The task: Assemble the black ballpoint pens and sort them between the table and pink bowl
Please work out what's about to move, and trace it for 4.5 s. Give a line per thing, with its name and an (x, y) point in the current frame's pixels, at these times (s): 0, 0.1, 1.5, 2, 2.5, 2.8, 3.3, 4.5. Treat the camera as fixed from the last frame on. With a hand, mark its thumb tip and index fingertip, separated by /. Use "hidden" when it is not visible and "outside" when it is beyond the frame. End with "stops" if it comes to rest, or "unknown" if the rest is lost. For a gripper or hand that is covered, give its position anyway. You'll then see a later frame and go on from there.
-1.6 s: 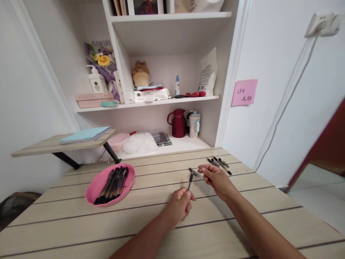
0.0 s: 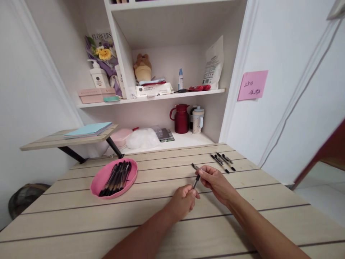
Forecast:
black ballpoint pen: (194, 186) (194, 185) (194, 186) (192, 183) (185, 178) (188, 178) (190, 178) (187, 186)
clear and black pen cap: (196, 168) (195, 167) (195, 167) (195, 166) (193, 165) (198, 158) (198, 156) (191, 175)
left hand: (196, 190)/(198, 199) (196, 190)/(198, 199) (195, 191)/(198, 199) (193, 187)/(195, 195) (187, 181)/(190, 189) (190, 183)/(193, 191) (192, 184)/(194, 192) (187, 186)/(192, 193)
right hand: (199, 171)/(200, 173) (200, 170)/(198, 171) (201, 172)/(199, 171) (204, 166)/(202, 167) (194, 168)/(194, 168) (197, 158)/(196, 160) (198, 158)/(195, 157) (193, 158)/(192, 170)

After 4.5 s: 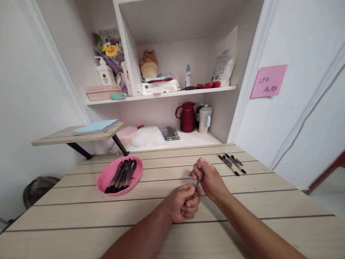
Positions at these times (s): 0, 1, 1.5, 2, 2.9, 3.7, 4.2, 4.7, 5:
black ballpoint pen: (195, 188) (140, 159) (128, 167) hidden hidden hidden hidden hidden hidden
black ballpoint pen: (229, 165) (229, 165) (229, 165) (229, 165) (187, 178) (188, 180) (195, 179) (202, 182) (203, 183)
clear and black pen cap: (200, 176) (142, 151) hidden hidden hidden hidden hidden hidden hidden
clear and black pen cap: (227, 160) (227, 160) (227, 160) (227, 160) (227, 160) (223, 159) (220, 165) hidden hidden
left hand: (194, 188)/(200, 195) (142, 167)/(143, 170) (129, 177)/(129, 178) unknown
right hand: (202, 159)/(201, 171) (209, 184)/(211, 193) (209, 190)/(215, 200) (210, 188)/(215, 198) (204, 183)/(205, 189) (230, 163)/(226, 163) (224, 167)/(221, 168) (214, 164)/(212, 160) (214, 166)/(211, 160)

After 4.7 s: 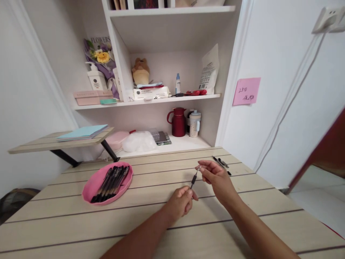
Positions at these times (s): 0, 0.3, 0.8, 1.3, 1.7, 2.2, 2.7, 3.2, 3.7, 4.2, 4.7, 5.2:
clear and black pen cap: hidden hidden hidden (208, 168) (208, 168) (208, 168) (208, 168) (208, 168) (208, 168) (207, 168) (197, 169) (203, 166)
right hand: (200, 168)/(199, 163) (200, 170)/(199, 164) (198, 173)/(197, 166) (197, 175)/(196, 177) (197, 176)/(199, 179) (197, 176)/(196, 176) (198, 176)/(197, 177) (199, 175)/(197, 176) (198, 177)/(197, 178) (210, 165)/(209, 166) (197, 174)/(198, 173) (204, 166)/(202, 161)

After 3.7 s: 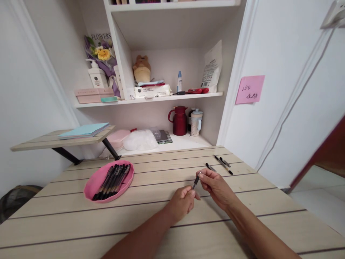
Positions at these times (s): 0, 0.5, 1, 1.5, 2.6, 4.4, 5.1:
clear and black pen cap: (210, 168) (209, 167) (199, 168) (205, 165) (195, 179) hidden hidden
right hand: (199, 176)/(199, 177) (211, 164)/(211, 165) (199, 173)/(199, 172) (206, 165)/(204, 160) (199, 172)/(196, 174) (194, 180)/(192, 185) (205, 172)/(206, 175)

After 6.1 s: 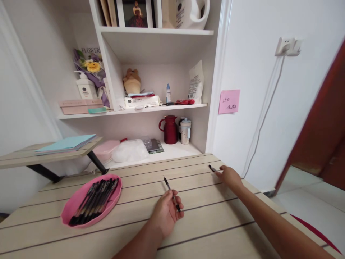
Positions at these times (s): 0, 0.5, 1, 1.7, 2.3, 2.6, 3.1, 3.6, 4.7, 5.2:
black ballpoint pen: (172, 194) (176, 196) (186, 196) (190, 199) (189, 199) (190, 199) (190, 200) (190, 200) (190, 201) (185, 196)
clear and black pen cap: (213, 169) (199, 172) (194, 178) stops
left hand: (174, 191)/(175, 194) (177, 192)/(181, 197) (187, 201)/(190, 205) (189, 205)/(195, 208) (188, 204)/(193, 206) (189, 204)/(194, 206) (189, 205)/(195, 207) (189, 205)/(195, 207) (190, 205)/(195, 208) (185, 200)/(190, 204)
right hand: (217, 171)/(218, 171) (205, 176)/(205, 178) (202, 179)/(201, 184) (198, 179)/(199, 184) (198, 180)/(193, 182) (195, 184)/(193, 184) (196, 186)/(196, 188) (196, 185)/(194, 187) (196, 187)/(196, 187) (200, 176)/(197, 176)

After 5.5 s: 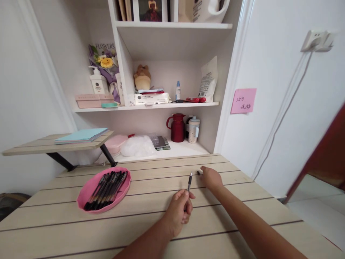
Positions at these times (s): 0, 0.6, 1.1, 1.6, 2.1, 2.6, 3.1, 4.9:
black ballpoint pen: (189, 188) (192, 190) (192, 193) (191, 194) (188, 193) (189, 191) (188, 205) (110, 186)
clear and black pen cap: (199, 172) (203, 167) (197, 179) (196, 182) (193, 182) (193, 184) (195, 195) hidden
left hand: (188, 190)/(192, 197) (192, 194)/(195, 202) (194, 197)/(197, 198) (190, 195)/(196, 201) (189, 194)/(194, 198) (188, 194)/(193, 198) (189, 211)/(193, 208) (114, 194)/(112, 192)
right hand: (201, 175)/(200, 173) (204, 166)/(202, 163) (197, 176)/(197, 179) (198, 178)/(195, 177) (195, 178)/(193, 177) (194, 177)/(191, 173) (195, 194)/(192, 189) (178, 223)/(175, 226)

